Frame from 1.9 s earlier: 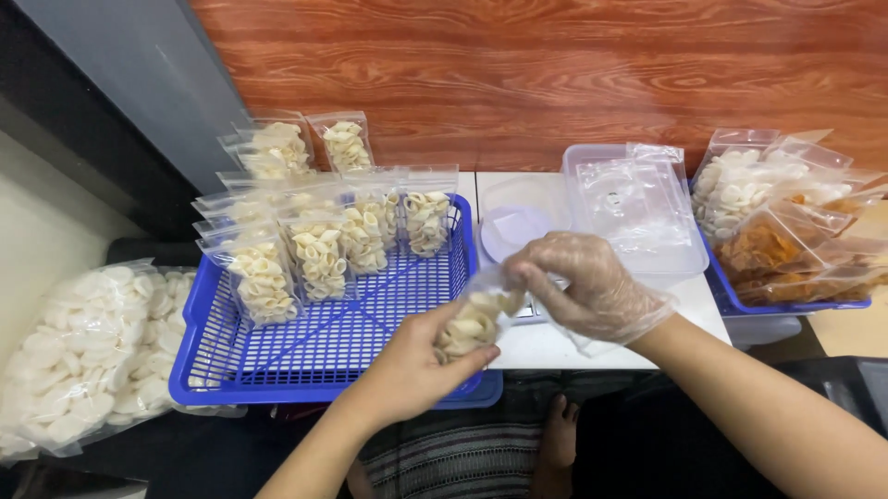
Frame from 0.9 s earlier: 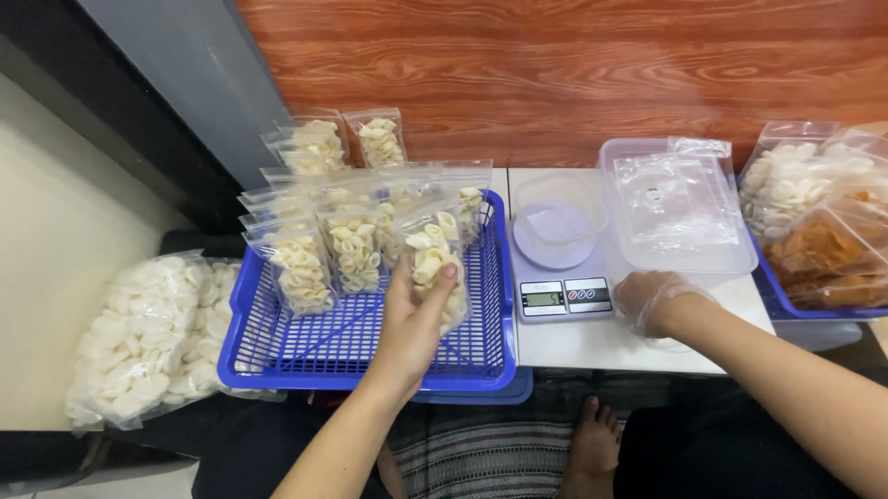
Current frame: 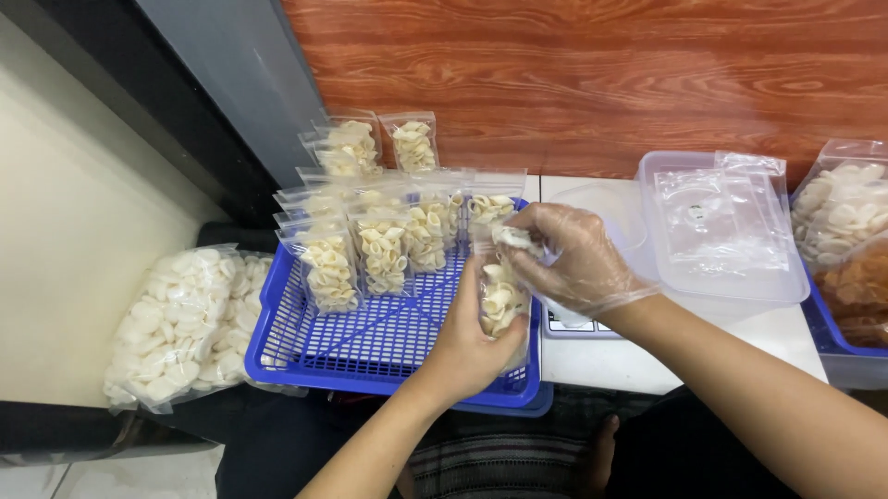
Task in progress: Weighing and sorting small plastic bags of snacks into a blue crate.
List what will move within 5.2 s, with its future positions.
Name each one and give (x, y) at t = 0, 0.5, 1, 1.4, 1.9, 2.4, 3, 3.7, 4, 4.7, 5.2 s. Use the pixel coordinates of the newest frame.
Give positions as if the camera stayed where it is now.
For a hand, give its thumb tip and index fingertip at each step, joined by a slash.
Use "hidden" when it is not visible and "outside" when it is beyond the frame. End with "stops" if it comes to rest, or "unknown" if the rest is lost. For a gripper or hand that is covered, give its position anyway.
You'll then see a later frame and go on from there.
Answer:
small clear zip bag of cream shell-shaped snacks: (501, 295) (493, 302) (517, 228) (486, 248) (480, 266) (479, 252) (450, 234) (462, 240) (460, 242) (471, 268) (476, 272)
crumpled white tissue: (515, 238) (501, 270) (557, 181) (522, 204) (505, 225) (515, 216) (458, 302) (457, 311) (485, 250) (514, 212) (495, 228)
left hand: (528, 326)/(501, 255) (527, 328)/(503, 231) (533, 256)/(542, 147) (509, 280)/(505, 187) (499, 294)/(497, 209) (497, 274)/(490, 192) (432, 201)/(461, 183) (407, 188)/(461, 183) (474, 219)/(464, 192) (474, 221)/(494, 204) (486, 298)/(475, 204)
right hand: (510, 250)/(502, 236) (487, 282)/(483, 264) (544, 180)/(553, 153) (509, 214)/(509, 186) (493, 233)/(502, 219) (500, 227)/(510, 207) (454, 308)/(454, 297) (445, 314)/(444, 305) (477, 262)/(478, 242) (501, 223)/(505, 204) (486, 237)/(486, 221)

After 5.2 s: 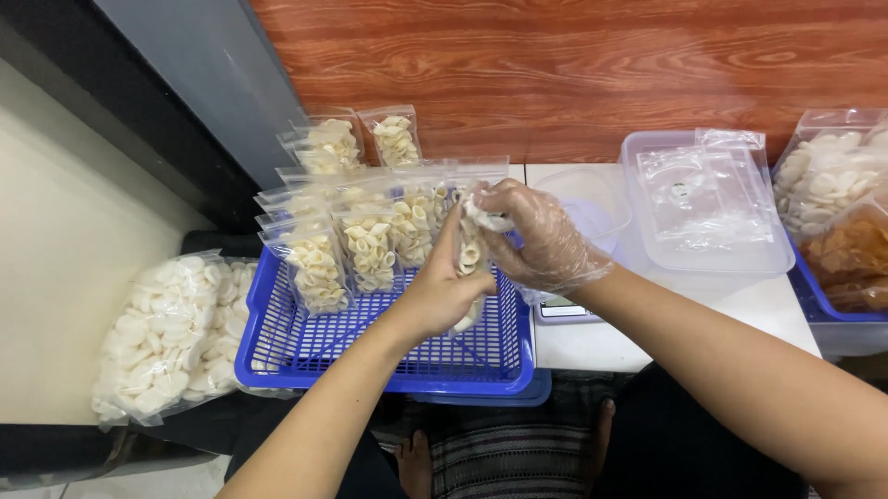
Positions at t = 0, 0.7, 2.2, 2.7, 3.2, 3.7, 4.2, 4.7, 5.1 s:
small clear zip bag of cream shell-shaped snacks: (469, 261) (469, 239) (464, 246) (432, 226) (431, 228) (451, 237) (457, 271) (445, 243) (438, 235)
crumpled white tissue: (486, 215) (497, 215) (485, 223) (457, 291) (456, 272) (462, 269) (467, 237) (491, 203) (464, 274)
left hand: (480, 286)/(465, 192) (491, 280)/(486, 170) (486, 286)/(494, 209) (409, 178)/(453, 171) (407, 175)/(464, 171) (380, 179)/(461, 182) (432, 181)/(490, 195) (419, 200)/(468, 198) (445, 184)/(439, 191)
right hand: (477, 225)/(476, 209) (483, 224)/(486, 206) (475, 228)/(476, 208) (449, 298)/(453, 289) (441, 277)/(452, 261) (447, 283)/(456, 258) (453, 246)/(457, 224) (472, 207)/(477, 198) (451, 277)/(451, 263)

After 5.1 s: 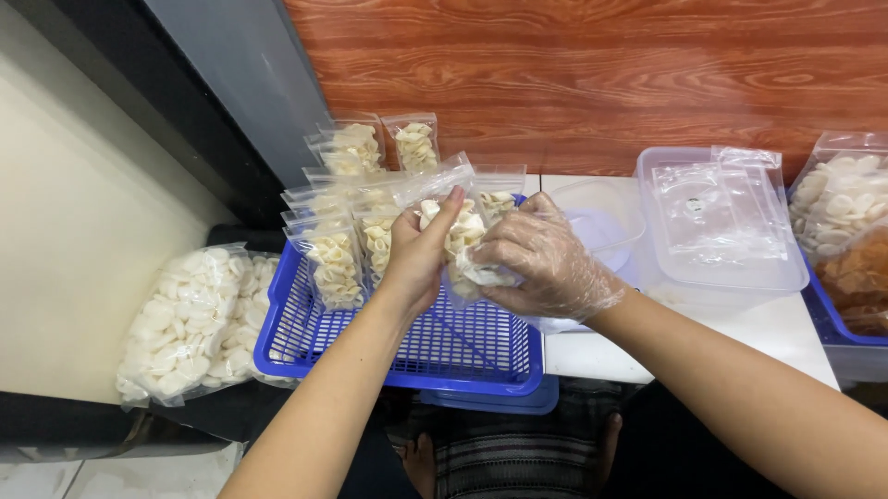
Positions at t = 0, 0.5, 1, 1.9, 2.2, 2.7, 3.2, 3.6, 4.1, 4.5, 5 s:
small clear zip bag of cream shell-shaped snacks: (457, 236) (450, 249) (477, 284) (463, 255) (478, 260) (502, 250) (531, 260) (578, 202) (612, 219) (600, 232) (600, 232)
crumpled white tissue: (484, 270) (475, 278) (482, 230) (545, 228) (644, 322) (658, 329) (670, 336) (680, 342) stops
left hand: (466, 187)/(459, 194) (445, 187)/(494, 199) (418, 195)/(485, 198) (491, 241)/(485, 202) (497, 239)/(497, 223) (529, 248)/(531, 238) (541, 266)/(544, 260) (523, 272)/(516, 201) (504, 297)/(505, 271) (491, 306)/(493, 277) (486, 337)/(482, 326)
right hand: (469, 276)/(470, 262) (462, 288)/(467, 273) (468, 242)/(477, 224) (533, 231)/(534, 210) (638, 335)/(634, 327) (680, 331)/(684, 330) (575, 283)/(564, 232) (637, 183)/(639, 173) (661, 205)/(650, 190) (700, 193)/(674, 201) (620, 249)/(601, 218)

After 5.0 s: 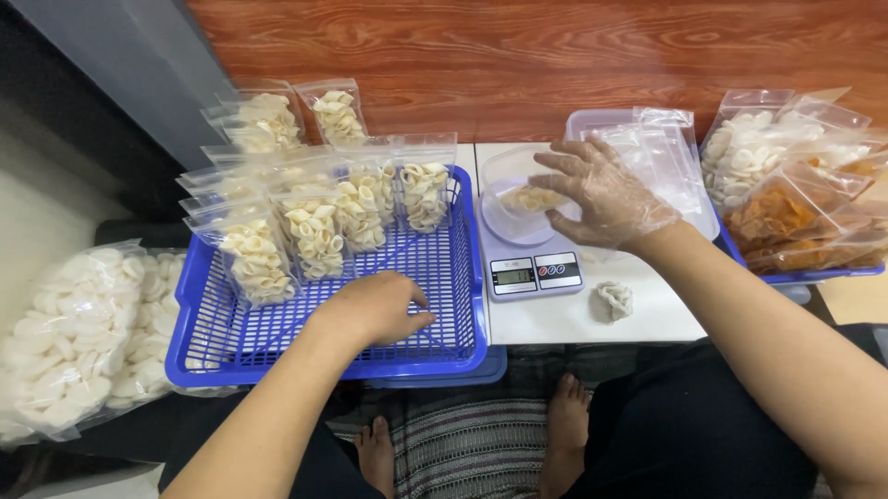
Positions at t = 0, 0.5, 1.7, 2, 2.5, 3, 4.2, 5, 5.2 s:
small clear zip bag of cream shell-shaped snacks: (530, 200) (493, 154) (414, 204) (421, 208) stops
small clear zip bag of cream shell-shaped snacks: (337, 115) (337, 115) (337, 115) (337, 115) (340, 117) (485, 50) (525, 207) (520, 198) (493, 184)
left hand: (426, 316)/(423, 305) (438, 314)/(433, 284) (432, 295)/(428, 268) (434, 297)/(428, 278) (419, 303)/(411, 283) (430, 306)/(419, 277) (427, 306)/(419, 275) (423, 305)/(423, 274) (480, 281)/(439, 177)
right hand: (553, 214)/(533, 185) (553, 126)/(549, 123) (399, 180)/(381, 157) (357, 113)/(367, 103) (360, 89)/(353, 87) outside (558, 165)/(557, 161) (529, 190)/(525, 181) (509, 186)/(514, 176)

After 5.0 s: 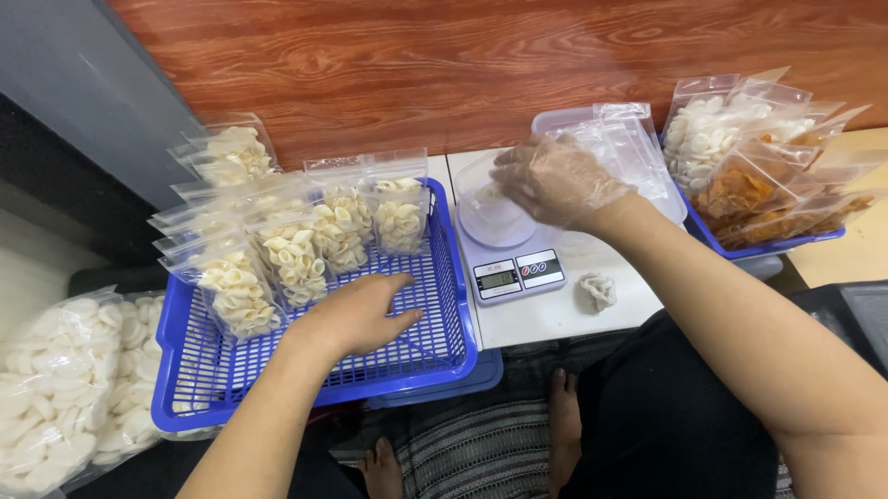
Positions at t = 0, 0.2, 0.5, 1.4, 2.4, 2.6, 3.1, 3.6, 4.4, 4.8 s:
crumpled white tissue: (597, 291) (597, 291) (584, 287) (534, 268) (418, 180) (383, 210) (383, 180) (369, 212) (362, 207) (361, 203)
small clear zip bag of cream shell-shaped snacks: (497, 198) (467, 185) (445, 258) (430, 259) (404, 252) (391, 262) (383, 248) stops
left hand: (414, 313)/(411, 282) (466, 280)/(414, 184) (476, 292)/(472, 250) (441, 260)/(403, 196) (435, 256)/(397, 184) (417, 252)/(380, 179) (410, 247)/(370, 172) (411, 253)/(366, 186) (405, 241)/(344, 179) (410, 242)/(356, 178)
right hand: (504, 189)/(500, 181) (483, 185)/(487, 175) (476, 247)/(463, 218) (531, 273)/(511, 252) (407, 188)/(410, 175) (374, 224)/(377, 207) (377, 178)/(383, 175) (363, 215)/(369, 205) (355, 214)/(361, 203) (363, 194)/(364, 183)

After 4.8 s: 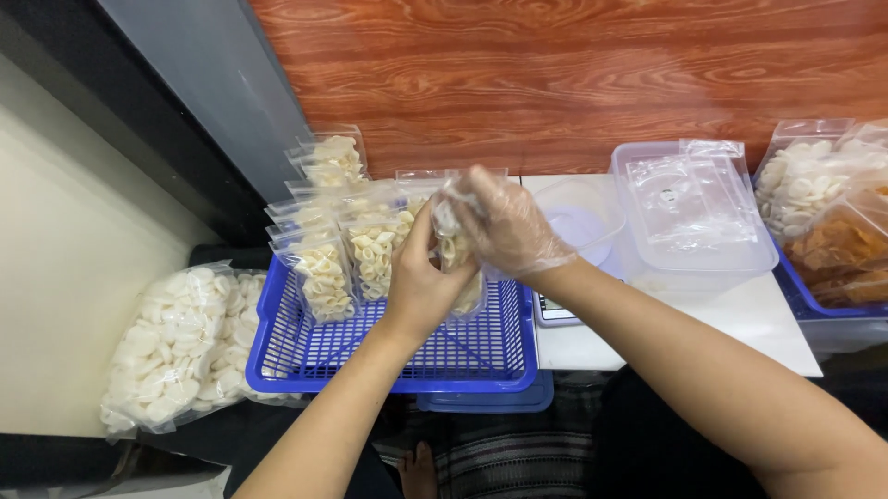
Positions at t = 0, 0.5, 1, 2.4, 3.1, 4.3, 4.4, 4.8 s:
crumpled white tissue: (448, 211) (462, 195) (498, 162) (447, 200) (460, 196) (430, 219) (454, 187) (441, 247)
small clear zip bag of cream shell-shaped snacks: (457, 256) (453, 252) (432, 229) (439, 263) (435, 254) (444, 269) (441, 255) (418, 243)
left hand: (487, 252)/(446, 188) (483, 258)/(454, 195) (447, 235)/(395, 164) (480, 253)/(462, 220) (475, 247)/(457, 209) (470, 239)/(447, 189) (472, 241)/(447, 189) (423, 198)/(401, 189)
right hand: (449, 203)/(452, 193) (457, 195)/(461, 190) (499, 151)/(500, 159) (450, 211)/(449, 204) (459, 205)/(460, 200) (434, 228)/(426, 225) (457, 197)/(451, 193) (439, 254)/(430, 245)

